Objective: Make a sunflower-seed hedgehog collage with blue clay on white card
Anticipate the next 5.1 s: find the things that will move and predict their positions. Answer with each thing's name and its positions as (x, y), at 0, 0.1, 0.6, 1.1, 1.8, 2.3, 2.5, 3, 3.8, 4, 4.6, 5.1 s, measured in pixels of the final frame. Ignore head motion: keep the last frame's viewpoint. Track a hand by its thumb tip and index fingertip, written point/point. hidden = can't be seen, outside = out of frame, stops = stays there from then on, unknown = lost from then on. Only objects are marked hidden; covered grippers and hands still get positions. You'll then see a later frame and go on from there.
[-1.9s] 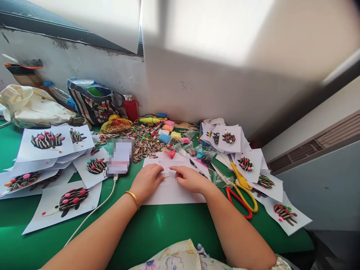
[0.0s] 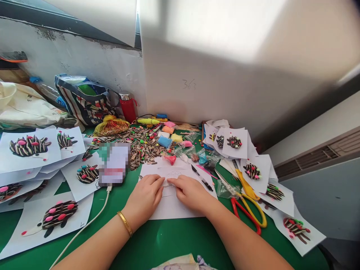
right hand: (178, 188)/(167, 180) (178, 189)/(167, 182) (179, 193)/(166, 184) (178, 194)/(165, 185) (178, 194)/(165, 187) (177, 193)/(165, 183) (177, 193)/(165, 182) (177, 191)/(167, 181) (177, 191)/(167, 184) (177, 193)/(167, 184) (178, 191)/(169, 189) (177, 192)/(167, 190)

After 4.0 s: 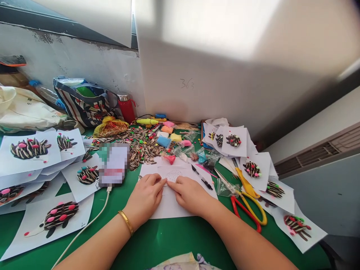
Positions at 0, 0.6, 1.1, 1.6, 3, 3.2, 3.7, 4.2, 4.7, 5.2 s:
right hand: (177, 192)/(167, 183) (178, 191)/(168, 189) (176, 191)/(166, 189) (178, 189)/(170, 189) (178, 189)/(171, 191) (178, 190)/(171, 191) (178, 190)/(171, 191) (178, 190)/(171, 191) (176, 193)/(164, 186) (176, 193)/(163, 186)

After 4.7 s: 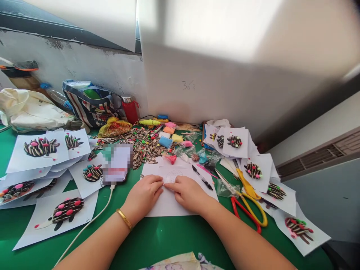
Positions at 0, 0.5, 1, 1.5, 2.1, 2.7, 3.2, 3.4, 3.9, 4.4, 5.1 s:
right hand: (176, 192)/(164, 186) (176, 192)/(164, 185) (177, 189)/(165, 183) (177, 190)/(166, 183) (178, 187)/(168, 176) (178, 186)/(169, 176) (178, 187)/(169, 176) (178, 186)/(169, 176) (177, 189)/(166, 182) stops

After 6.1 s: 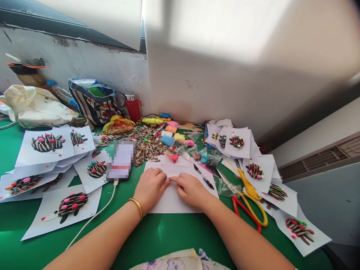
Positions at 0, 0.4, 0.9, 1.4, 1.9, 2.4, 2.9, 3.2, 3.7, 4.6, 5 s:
small white card with hedgehog outline: (180, 175) (180, 175) (180, 180) (176, 174) (175, 172) (181, 184) (181, 184) (177, 168) (173, 175) stops
pink clay sculpting tool: hidden hidden hidden hidden hidden hidden hidden (203, 157) (194, 172) (191, 182) (190, 182)
small piece of white clay: hidden (168, 181) (170, 185) (171, 182) (174, 184) (187, 192) (188, 190) (184, 186) (178, 181) stops
left hand: (168, 182)/(166, 181) (167, 185)/(170, 173) (169, 190)/(168, 173) (160, 176)/(165, 171) (166, 188)/(169, 180) (169, 203)/(177, 186) (175, 192)/(175, 196) (164, 184)/(170, 185) (165, 188)/(170, 189) (172, 200)/(182, 192) (173, 200)/(183, 192)
right hand: (179, 186)/(169, 180) (203, 169)/(202, 167) (206, 165)/(207, 168) (207, 166)/(207, 167) (211, 166)/(211, 168) (210, 164)/(211, 165) (210, 162)/(209, 163) (208, 161)/(207, 161) (192, 172)/(190, 169) (189, 184)/(183, 185) (189, 184)/(183, 185)

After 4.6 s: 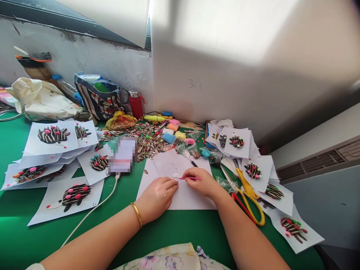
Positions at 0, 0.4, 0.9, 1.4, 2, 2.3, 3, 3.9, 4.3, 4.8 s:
pink clay sculpting tool: (190, 178) (190, 179) (189, 179) (194, 179) (189, 181) (182, 186) (183, 199) (193, 192) (198, 199) (201, 194)
right hand: (188, 180)/(182, 180) (188, 180)/(182, 181) (191, 181)/(185, 182) (192, 182)/(185, 182) (188, 181)/(184, 181) (186, 184)/(183, 183) (189, 185)/(185, 186) (189, 184)/(187, 181) (193, 187)/(188, 187) (198, 178)/(190, 173)

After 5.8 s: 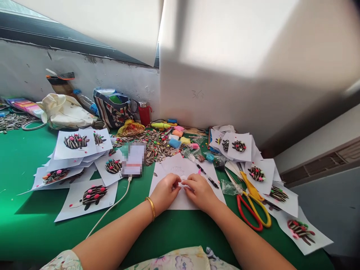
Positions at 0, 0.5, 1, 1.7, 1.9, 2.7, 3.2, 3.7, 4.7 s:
small white card with hedgehog outline: (178, 170) (176, 170) (180, 175) (181, 182) stops
small clear bag of white clay: (191, 157) (191, 157) (191, 157) (191, 156) (189, 159) (183, 168) (185, 172) (183, 171) (185, 174)
small piece of white clay: (183, 178) (184, 178) (180, 181) (174, 187) (174, 187) (174, 187) hidden hidden hidden
left hand: (178, 187)/(180, 183) (175, 185)/(181, 183) (179, 183)/(176, 185) (177, 174)/(175, 173) (177, 167)/(174, 166) (181, 167)/(179, 168) (185, 173)/(188, 168) (181, 171)/(179, 169) (183, 176)/(188, 172)
right hand: (187, 187)/(182, 184) (186, 166)/(185, 161) (190, 177)/(188, 176) (193, 158)/(193, 158) (194, 162)/(191, 162) (190, 173)/(185, 169) (187, 174)/(182, 174) (186, 175)/(183, 174) (187, 176)/(183, 177)

